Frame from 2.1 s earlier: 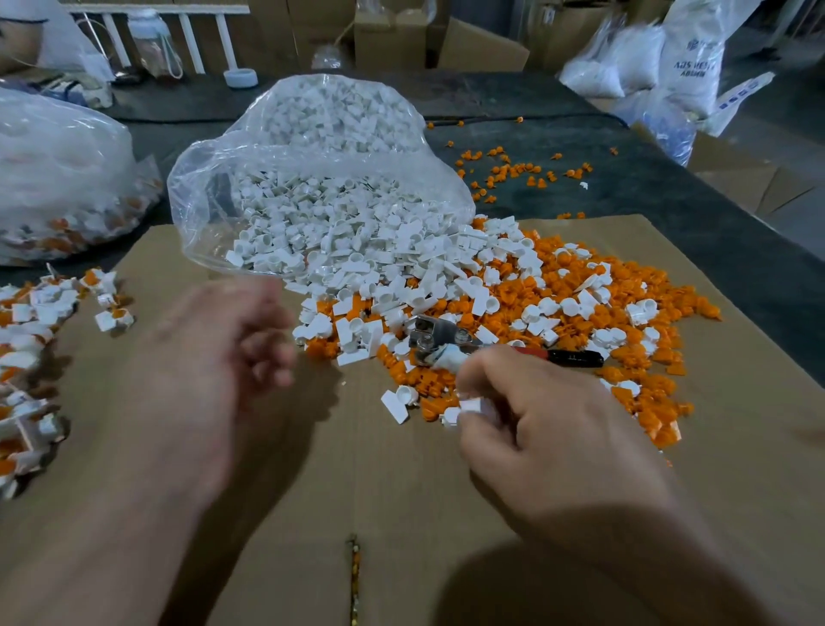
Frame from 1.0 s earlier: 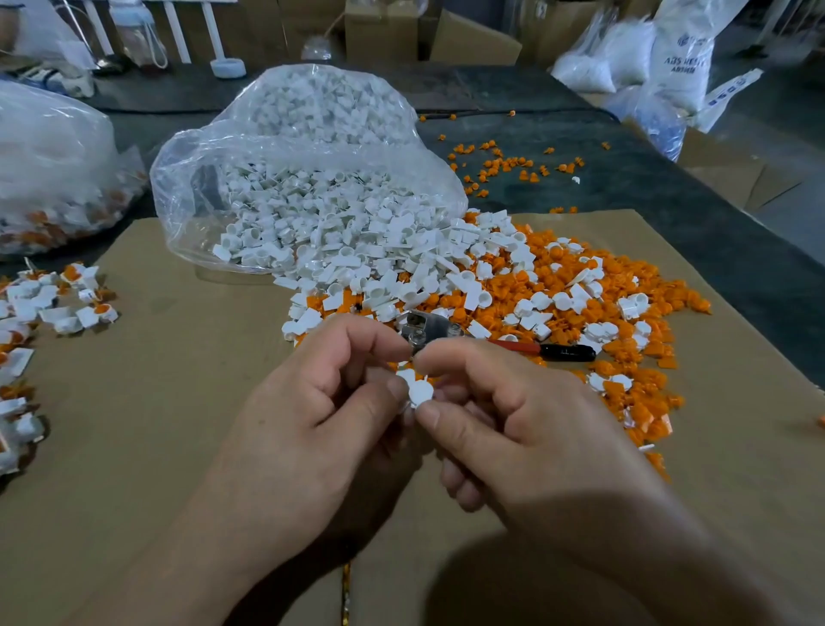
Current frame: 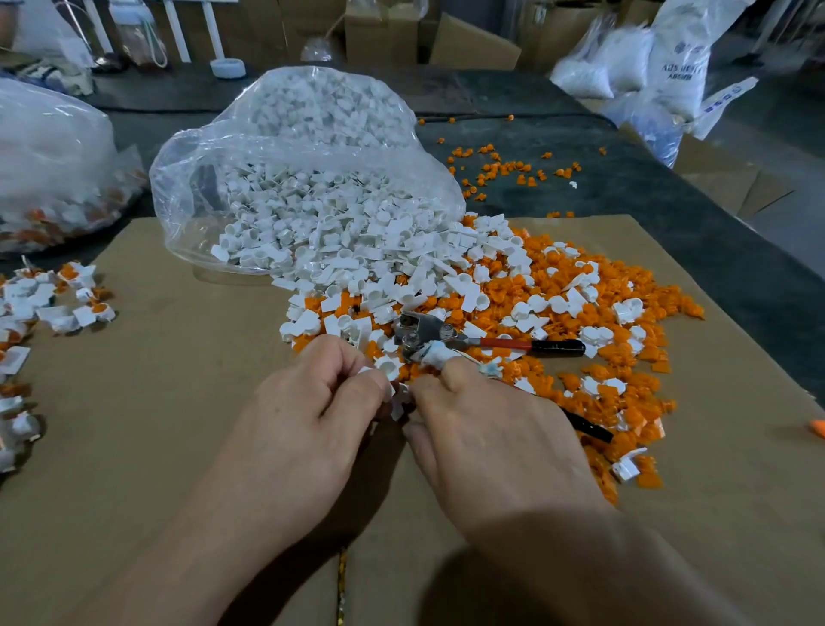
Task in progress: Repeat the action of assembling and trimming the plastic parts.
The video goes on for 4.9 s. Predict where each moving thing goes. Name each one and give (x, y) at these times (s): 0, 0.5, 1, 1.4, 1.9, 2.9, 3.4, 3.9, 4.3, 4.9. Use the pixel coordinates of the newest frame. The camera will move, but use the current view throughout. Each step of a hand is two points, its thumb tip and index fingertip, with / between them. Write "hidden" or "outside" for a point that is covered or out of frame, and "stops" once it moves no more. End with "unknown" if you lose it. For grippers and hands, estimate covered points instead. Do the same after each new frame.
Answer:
white plastic housing: (370, 373) (366, 361) (394, 354) (391, 351) (400, 356) (398, 372) (404, 379) (405, 383) (392, 369) (377, 352)
orange plastic insert: hidden (421, 405) (440, 372) (443, 378) (419, 380) (421, 390) (419, 390) (420, 394) (403, 375) (389, 359)
left hand: (376, 364)/(369, 394) (389, 360)/(371, 377) (395, 377)/(393, 357) (392, 379)/(390, 361) (395, 379)/(397, 360) (408, 396)/(398, 374) (404, 405)/(401, 390) (421, 416)/(426, 376) (411, 404)/(406, 354) (393, 383)/(387, 341)
right hand: (399, 407)/(396, 367) (429, 389)/(410, 378) (440, 373)/(401, 344) (439, 363)/(414, 362) (425, 378)/(409, 392) (423, 394)/(407, 386) (423, 396)/(410, 379) (421, 398)/(406, 395) (474, 384)/(487, 285) (475, 390)/(485, 321)

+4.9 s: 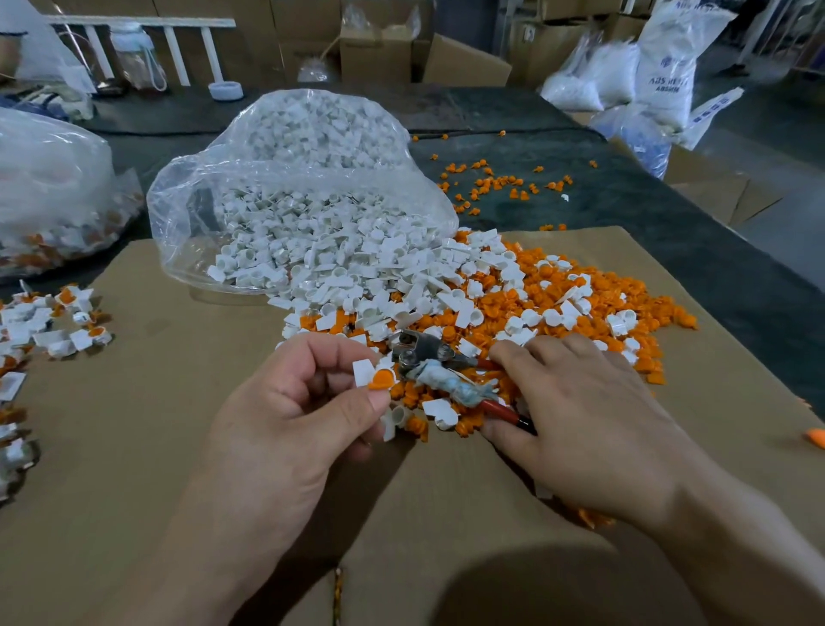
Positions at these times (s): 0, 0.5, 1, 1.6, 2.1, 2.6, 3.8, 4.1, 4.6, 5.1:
red-handled pliers: (459, 374) (468, 336) (439, 376) (441, 385) (440, 381) (435, 382) (447, 390) (446, 390) (455, 405) (457, 406)
white plastic housing: (370, 373) (357, 363) (336, 351) (341, 355) (342, 353) (336, 348) (352, 357) (350, 353) (360, 359) (358, 358)
orange plastic insert: (382, 379) (370, 372) (350, 361) (353, 366) (354, 364) (348, 360) (366, 371) (364, 365) (373, 376) (371, 374)
left hand: (386, 404)/(380, 362) (372, 395)/(365, 358) (363, 387)/(350, 340) (354, 384)/(358, 344) (355, 384)/(355, 343) (358, 381)/(349, 345) (344, 373)/(352, 348) (350, 378)/(347, 346) (350, 375)/(356, 356) (340, 370)/(346, 352)
right hand: (470, 407)/(478, 337) (500, 399)/(473, 335) (501, 430)/(444, 359) (511, 434)/(445, 360) (514, 433)/(451, 347) (519, 446)/(440, 349) (516, 453)/(438, 371) (502, 445)/(435, 378) (455, 430)/(441, 402) (458, 439)/(480, 436)

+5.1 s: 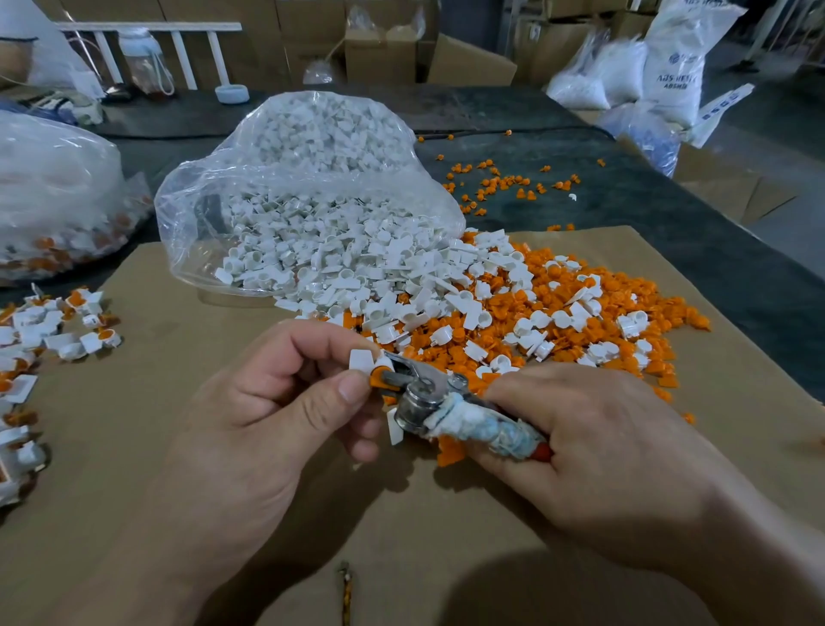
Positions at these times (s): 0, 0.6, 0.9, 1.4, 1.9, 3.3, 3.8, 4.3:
red-handled pliers: (467, 410) (465, 382) (472, 374) stops
white plastic housing: (366, 361) (368, 373) (382, 389) (414, 425) (423, 432) hidden hidden hidden
orange plastic insert: (379, 377) (382, 380) (395, 395) (416, 408) (442, 423) hidden hidden hidden
orange plastic insert: hidden hidden hidden hidden hidden (424, 437) (428, 420) (434, 398)
left hand: (347, 374)/(353, 355) (370, 403)/(362, 399) (402, 410)/(377, 422) (443, 469)/(424, 423) (452, 473)/(456, 410) (277, 319)/(290, 331) (404, 432)/(417, 413) (428, 433)/(414, 391)
right hand: (468, 444)/(490, 440) (460, 424)/(478, 363) (459, 390)/(473, 348) (432, 436)/(423, 426) (437, 424)/(443, 449) (417, 430)/(412, 407) (398, 437)/(398, 405) (431, 409)/(421, 404)

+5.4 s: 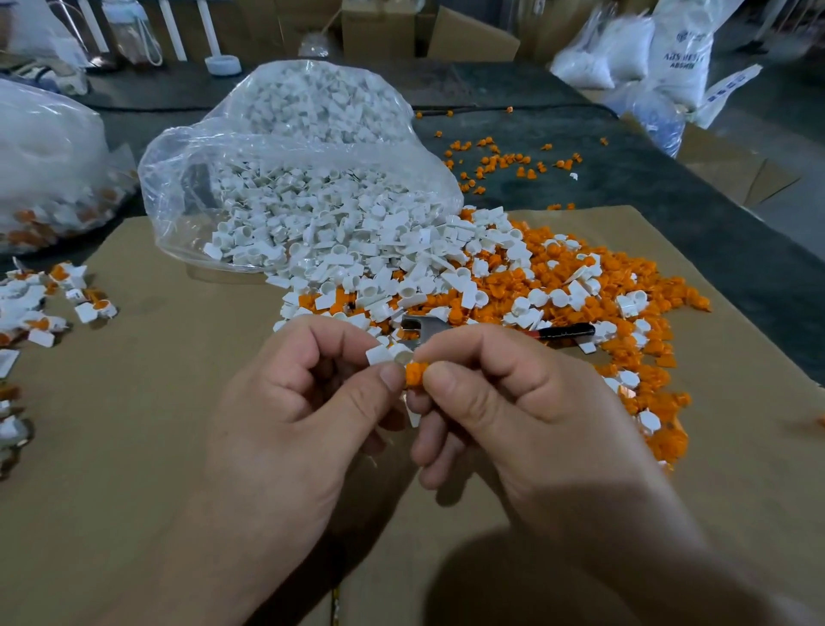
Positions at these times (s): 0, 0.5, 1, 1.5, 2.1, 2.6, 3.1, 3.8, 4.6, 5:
red-handled pliers: (438, 327) (438, 327) (438, 327) (438, 327) (438, 327) (462, 359) (477, 368) (459, 358) (456, 376) (457, 383)
white plastic housing: (388, 355) (397, 366) (403, 378) (407, 383) (399, 369) (381, 365) (371, 356) (346, 334) (346, 336) (358, 351)
orange plastic insert: (415, 373) (420, 380) (422, 386) (422, 394) (417, 378) (396, 371) (386, 361) (364, 341) (362, 347) (374, 363)
left hand: (396, 378)/(386, 360) (421, 397)/(403, 360) (418, 409)/(412, 375) (417, 412)/(411, 384) (407, 393)/(402, 361) (386, 392)/(385, 374) (378, 383)/(372, 367) (374, 379)/(359, 346) (352, 363)/(360, 346) (361, 372)/(373, 351)
right hand: (431, 370)/(410, 377) (427, 377)/(411, 386) (427, 385)/(414, 375) (438, 416)/(424, 408) (459, 371)/(448, 328) (479, 392)/(481, 315) (501, 391)/(472, 326) (496, 402)/(474, 366) (494, 420)/(447, 365) (484, 424)/(442, 372)

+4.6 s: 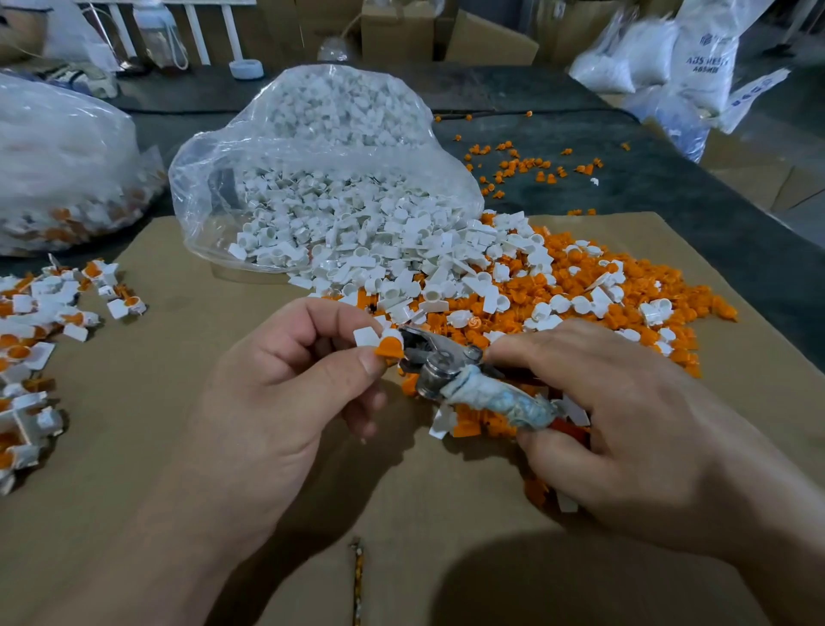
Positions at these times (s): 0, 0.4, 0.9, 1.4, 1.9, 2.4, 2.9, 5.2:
red-handled pliers: (485, 381) (484, 387) (494, 398) (486, 396) (489, 366) (468, 341) stops
white plastic housing: (374, 338) (388, 352) (408, 362) (393, 360) (370, 348) (433, 383) (442, 367) (459, 395)
orange plastic insert: (389, 348) (404, 365) (423, 375) (409, 373) (386, 354) (451, 390) (461, 380) (478, 388)
left hand: (378, 364)/(388, 348) (389, 374)/(400, 353) (401, 384)/(411, 368) (399, 378)/(405, 360) (376, 363)/(380, 360) (438, 406)/(415, 392) (432, 378)/(422, 412) unknown
right hand: (521, 426)/(471, 369) (510, 429)/(466, 376) (490, 430)/(510, 429) (489, 416)/(505, 426) (470, 401)/(489, 361) (442, 396)/(447, 391) (450, 388)/(446, 385) (459, 386)/(444, 382)

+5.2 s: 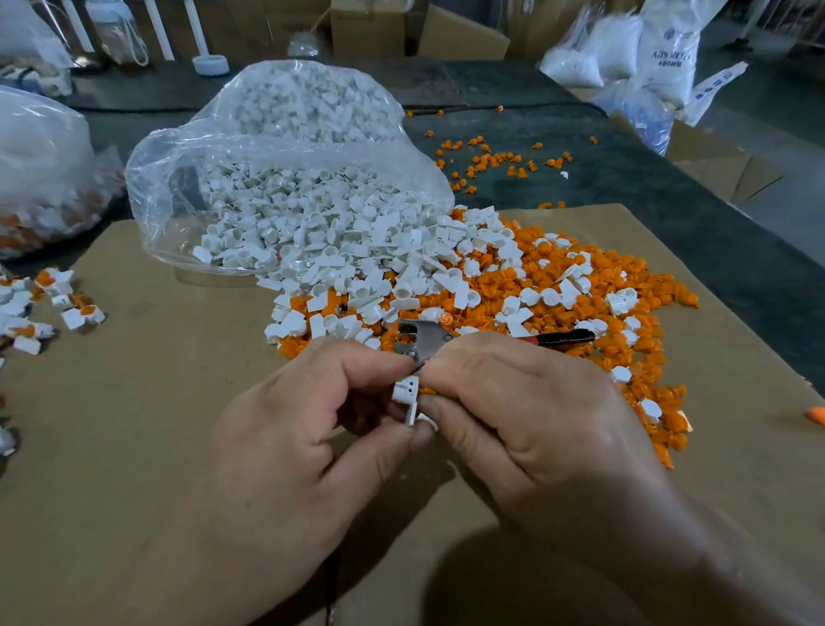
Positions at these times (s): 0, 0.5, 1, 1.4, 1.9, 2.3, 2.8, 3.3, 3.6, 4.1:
white plastic housing: (406, 396) (266, 356) (164, 328) (102, 310) stops
orange plastic insert: (424, 388) (270, 348) (160, 319) (92, 301) stops
white plastic housing: (415, 424) (415, 424) (415, 424) (408, 438) (437, 350) (435, 372) (408, 393) (377, 359) (373, 355) (386, 365)
orange plastic insert: hidden (345, 387) (345, 387) (368, 391) (403, 396) (440, 402) (445, 439) (449, 381) (448, 372) (425, 384)
right hand: (424, 384)/(411, 380) (421, 396)/(417, 365) (427, 417)/(401, 390) (412, 421)/(377, 401) (461, 332)/(429, 321) (429, 357)/(395, 346) (408, 404)/(395, 380) (423, 400)/(401, 368) (430, 382)/(400, 343) (415, 394)/(408, 379)

